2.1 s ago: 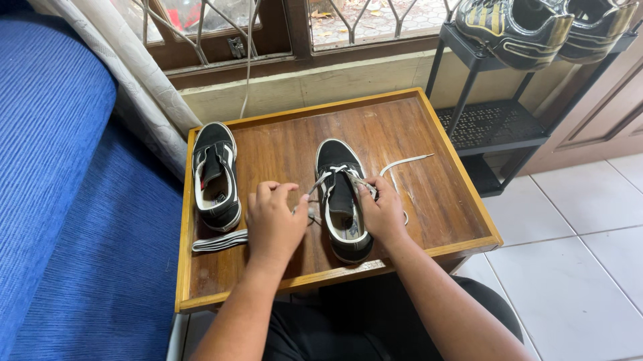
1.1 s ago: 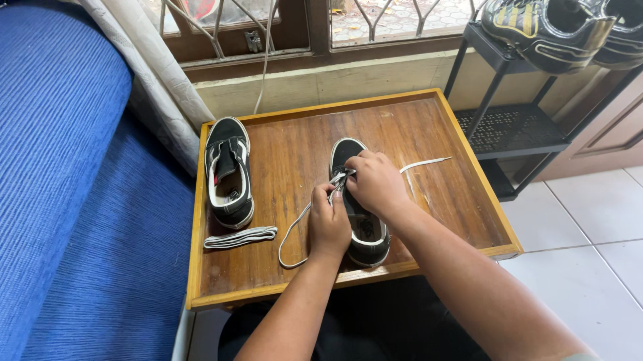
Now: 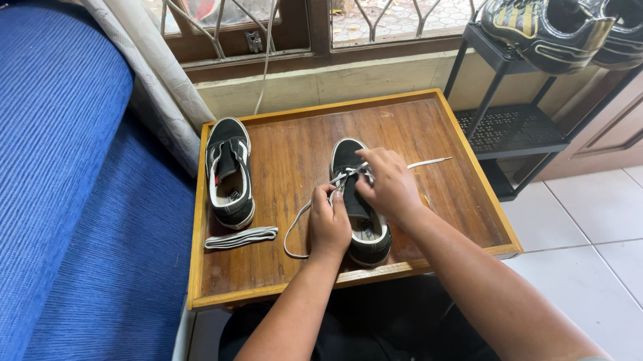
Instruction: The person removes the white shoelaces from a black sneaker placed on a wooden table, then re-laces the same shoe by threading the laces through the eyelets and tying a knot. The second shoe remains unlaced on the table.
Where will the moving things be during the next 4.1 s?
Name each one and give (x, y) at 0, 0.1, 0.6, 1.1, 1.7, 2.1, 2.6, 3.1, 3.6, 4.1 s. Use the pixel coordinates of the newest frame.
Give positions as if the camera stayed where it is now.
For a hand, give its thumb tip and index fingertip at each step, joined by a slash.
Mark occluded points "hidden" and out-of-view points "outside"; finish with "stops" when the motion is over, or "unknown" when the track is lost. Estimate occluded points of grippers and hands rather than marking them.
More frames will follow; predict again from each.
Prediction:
right hand: (361, 175)/(363, 157) (355, 177)/(355, 165) (368, 168)/(371, 153) (381, 159)/(381, 154) (354, 178)/(357, 174) (379, 161)/(379, 158) (357, 178)/(360, 176) (357, 180)/(358, 168) (355, 180)/(358, 178) (386, 162)/(385, 155)

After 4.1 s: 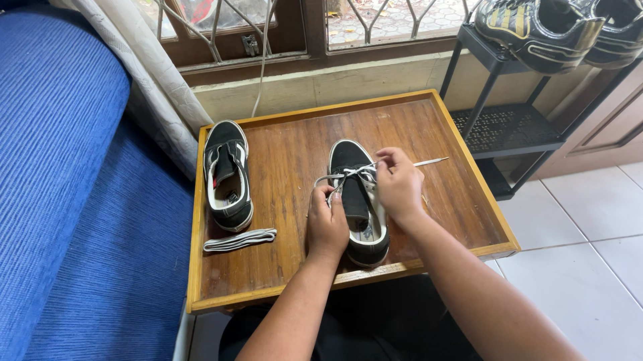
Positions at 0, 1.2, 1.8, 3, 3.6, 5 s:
loose white shoelace: (360, 170) (391, 185) (364, 173) (399, 178) (382, 177) (378, 176)
left hand: (335, 194)/(334, 191) (334, 194)/(332, 191) (335, 195)/(333, 192) (337, 192)/(339, 181) (344, 181)/(345, 178) (352, 181)/(349, 172)
right hand: (382, 162)/(380, 156) (424, 154)/(416, 154) (370, 177)/(372, 176) (381, 190)/(381, 184) stops

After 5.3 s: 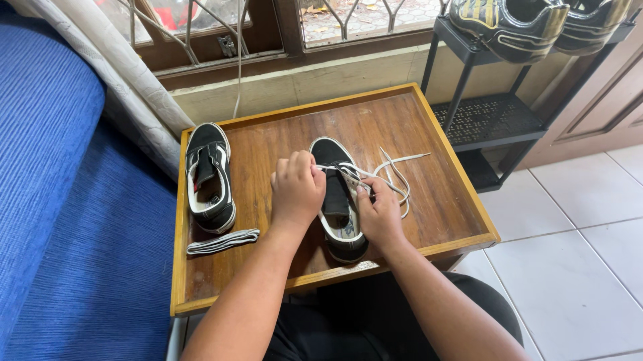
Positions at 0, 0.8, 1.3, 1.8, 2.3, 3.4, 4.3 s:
left hand: (317, 168)/(314, 166) (301, 166)/(298, 161) (323, 175)/(322, 173) (323, 169)/(322, 154) (290, 167)/(292, 171) (300, 170)/(303, 173) (323, 182)/(321, 182)

